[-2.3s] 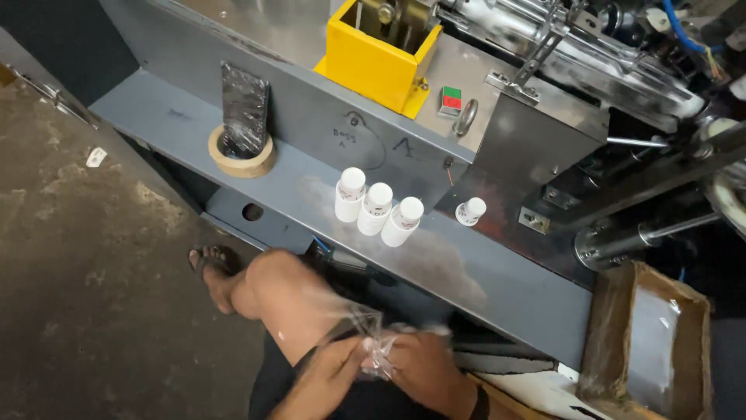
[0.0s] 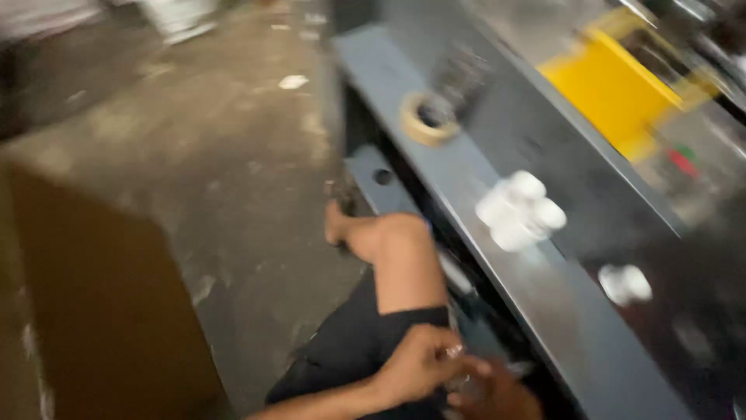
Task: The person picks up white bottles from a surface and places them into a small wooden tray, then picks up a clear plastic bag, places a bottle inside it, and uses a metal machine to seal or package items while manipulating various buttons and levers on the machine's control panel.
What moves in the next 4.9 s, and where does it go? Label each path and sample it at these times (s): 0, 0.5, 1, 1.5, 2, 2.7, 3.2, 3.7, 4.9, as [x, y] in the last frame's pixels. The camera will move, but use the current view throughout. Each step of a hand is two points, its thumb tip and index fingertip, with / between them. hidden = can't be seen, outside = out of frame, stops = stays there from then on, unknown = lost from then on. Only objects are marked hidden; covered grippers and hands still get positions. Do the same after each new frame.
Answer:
stack of white paper cups: [528, 225] [528, 225] [528, 225] [493, 210] hidden hidden hidden hidden hidden
clear plastic bag: [464, 373] [432, 320] [464, 349] [510, 186] hidden hidden hidden hidden hidden
left hand: [462, 356]/[451, 364] [452, 380]/[432, 379] [450, 367]/[443, 363] [479, 252]/[490, 238] [455, 335]/[464, 314] outside/[537, 416] [486, 373]/[482, 377] [475, 386]/[474, 381] [482, 372]/[487, 379]

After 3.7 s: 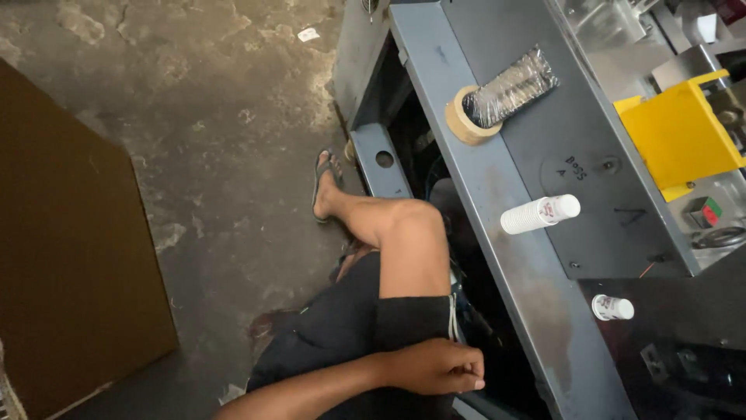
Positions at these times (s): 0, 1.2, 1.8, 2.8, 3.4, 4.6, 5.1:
stack of white paper cups: hidden [561, 292] [548, 249] stops
clear plastic bag: hidden hidden hidden [486, 358] [478, 345] hidden [488, 268]
left hand: [478, 386]/[474, 380] [481, 374]/[480, 382] [476, 339]/[483, 326] [482, 361]/[475, 369] [480, 365]/[467, 360] unknown
right hand: [663, 350]/[687, 347] [554, 293]/[579, 283] [481, 325]/[510, 296] [471, 364]/[489, 330] [489, 366]/[497, 370] outside unknown

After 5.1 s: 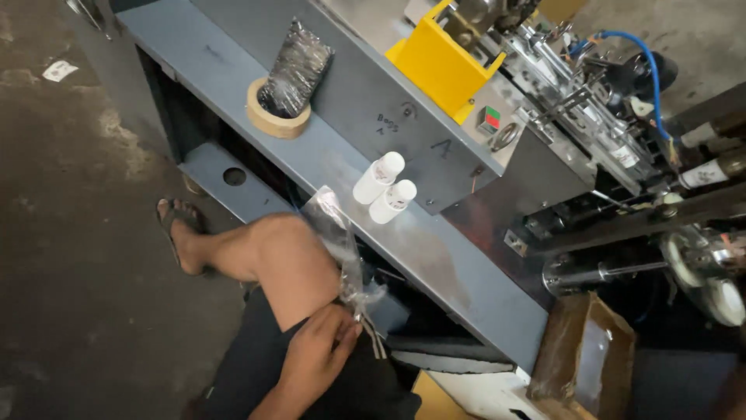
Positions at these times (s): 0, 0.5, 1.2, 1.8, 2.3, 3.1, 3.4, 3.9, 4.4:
stack of white paper cups: [393, 202] [393, 202] [393, 202] [393, 202] [409, 192] [393, 234] [398, 311] [350, 357] hidden
single white paper cup: hidden hidden hidden [507, 218] [489, 223] [465, 230] stops
clear plastic bag: [344, 251] [340, 254] [327, 251] [355, 199] [428, 144] [395, 225] [409, 299] [376, 349] hidden
left hand: [357, 330]/[346, 326] [350, 330]/[338, 329] [338, 317]/[332, 313] [353, 254]/[358, 239] [404, 204]/[418, 186] [360, 258]/[365, 240] [362, 310]/[355, 293] [364, 348]/[366, 325] unknown

